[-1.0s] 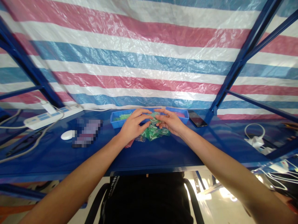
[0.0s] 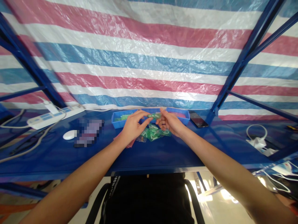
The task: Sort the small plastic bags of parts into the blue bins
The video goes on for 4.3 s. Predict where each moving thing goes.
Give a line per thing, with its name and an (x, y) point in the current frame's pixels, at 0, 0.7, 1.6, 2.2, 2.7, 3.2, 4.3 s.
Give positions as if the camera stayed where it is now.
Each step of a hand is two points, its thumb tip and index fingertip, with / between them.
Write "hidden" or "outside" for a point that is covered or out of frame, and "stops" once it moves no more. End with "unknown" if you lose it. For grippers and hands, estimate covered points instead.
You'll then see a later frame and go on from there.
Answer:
small green bag of parts: (154, 116) (155, 116) (153, 116) (152, 111) (130, 105) (131, 116) hidden
small green bag of parts: hidden hidden hidden hidden (153, 127) (153, 127) (153, 121)
left hand: (152, 119)/(152, 116) (152, 120)/(153, 117) (150, 118)/(150, 113) (151, 118)/(152, 114) (130, 108)/(129, 106) (133, 115)/(132, 117) (152, 123)/(152, 114)
right hand: (159, 110)/(157, 119) (161, 109)/(160, 119) (161, 110)/(157, 117) (158, 114)/(159, 118) (159, 114)/(158, 118) (154, 128)/(155, 125) (153, 122)/(155, 119)

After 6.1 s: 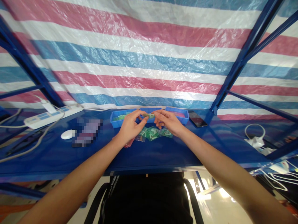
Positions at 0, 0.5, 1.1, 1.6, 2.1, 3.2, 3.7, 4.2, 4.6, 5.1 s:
small green bag of parts: (149, 116) (153, 118) (150, 117) (151, 118) (153, 115) (154, 116) (147, 117) (160, 102) (152, 107) (143, 110)
left hand: (148, 118)/(148, 116) (152, 125)/(154, 117) (151, 121)/(150, 112) (150, 120)/(151, 116) (150, 120)/(151, 116) (152, 122)/(152, 116) (145, 119)/(146, 109) (148, 120)/(149, 114) (150, 121)/(152, 112) (142, 114)/(142, 112)
right hand: (154, 116)/(153, 116) (154, 118)/(158, 121) (153, 121)/(153, 117) (155, 116)/(153, 118) (156, 115)/(157, 118) (155, 119)/(155, 116) (153, 121)/(150, 119) (163, 108)/(160, 105) (162, 110)/(156, 109) (156, 116)/(150, 118)

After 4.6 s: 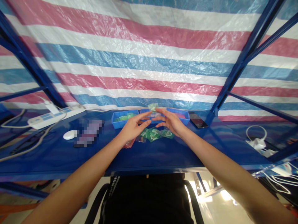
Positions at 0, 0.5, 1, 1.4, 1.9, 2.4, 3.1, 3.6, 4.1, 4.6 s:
small green bag of parts: (153, 108) (144, 111) (130, 116) hidden hidden hidden hidden hidden hidden hidden
small green bag of parts: hidden hidden (156, 131) (156, 123) (152, 121) (153, 121) (155, 121) (153, 120) (153, 118) (154, 122)
left hand: (151, 122)/(152, 113) (144, 115)/(143, 112) (134, 115)/(129, 116) (141, 116)/(140, 113) (150, 121)/(150, 112) (150, 123)/(153, 119) (154, 126)/(156, 121) (153, 123)/(151, 113) (150, 120)/(150, 117) (156, 130)/(156, 118)
right hand: (162, 110)/(156, 110) (157, 116)/(151, 118) (154, 134)/(150, 131) (158, 122)/(155, 118) (154, 122)/(154, 117) (156, 118)/(154, 118) (157, 117)/(155, 114) (155, 120)/(155, 115) (157, 114)/(156, 121) (156, 119)/(156, 114)

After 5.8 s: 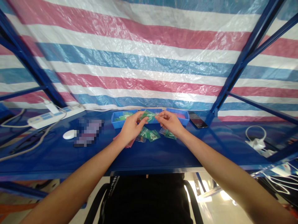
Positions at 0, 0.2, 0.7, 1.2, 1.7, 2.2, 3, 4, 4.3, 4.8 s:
small green bag of parts: (149, 116) (150, 117) (150, 118) (150, 118) (150, 118) (134, 110) hidden hidden hidden hidden
small green bag of parts: (145, 133) (145, 133) (145, 133) (145, 133) (145, 133) (145, 133) (145, 133) (151, 120) (150, 124) (149, 123)
left hand: (149, 119)/(149, 116) (149, 119)/(150, 113) (151, 122)/(152, 116) (148, 120)/(150, 116) (151, 123)/(152, 121) (134, 113)/(133, 105) (142, 118)/(145, 112) (150, 123)/(149, 112) (151, 125)/(151, 113) (150, 126)/(151, 116)
right hand: (155, 117)/(158, 117) (154, 121)/(156, 118) (153, 122)/(153, 119) (155, 122)/(155, 119) (156, 119)/(152, 120) (157, 122)/(153, 122) (151, 136)/(146, 137) (153, 122)/(156, 117) (153, 125)/(154, 119) (151, 126)/(152, 122)

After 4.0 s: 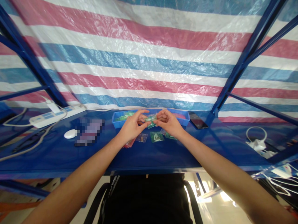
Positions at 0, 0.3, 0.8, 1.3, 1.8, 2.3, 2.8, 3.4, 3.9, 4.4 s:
left hand: (151, 123)/(149, 113) (152, 125)/(152, 113) (151, 126)/(152, 116) (153, 126)/(156, 120) (151, 122)/(151, 113) (150, 121)/(152, 117) (154, 127)/(155, 115) (151, 121)/(150, 115) (150, 122)/(152, 119) (154, 128)/(157, 117)
right hand: (154, 122)/(157, 117) (153, 125)/(154, 119) (152, 126)/(153, 123) (156, 119)/(158, 110) (154, 120)/(159, 125) (158, 113)/(161, 122) (157, 118)/(159, 113) (155, 120)/(155, 120) (157, 117)/(154, 121) (157, 117)/(161, 124)

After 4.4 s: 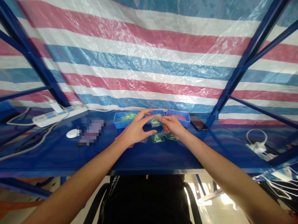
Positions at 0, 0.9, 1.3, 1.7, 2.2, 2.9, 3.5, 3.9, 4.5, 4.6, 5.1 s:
small green bag of parts: (156, 122) (127, 116) (131, 117) hidden hidden hidden hidden hidden hidden hidden hidden
small clear bag of parts: (144, 140) (144, 140) (144, 140) (144, 140) (142, 138) (151, 126) (151, 125) (151, 125) (154, 124) (154, 124) (151, 123)
left hand: (155, 129)/(158, 118) (129, 117)/(129, 118) (137, 116)/(139, 117) (143, 120)/(145, 122) (145, 121)/(147, 123) (152, 128)/(154, 123) (150, 127)/(152, 119) (152, 127)/(152, 119) (154, 129)/(157, 124) (154, 128)/(157, 125) (151, 122)/(152, 118)
right hand: (158, 118)/(162, 125) (153, 130)/(154, 130) (148, 147)/(144, 143) (149, 139)/(149, 141) (146, 147)/(144, 142) (155, 127)/(154, 128) (153, 127)/(153, 126) (154, 127)/(154, 125) (156, 123)/(158, 120) (156, 123)/(157, 121) (153, 123)/(153, 122)

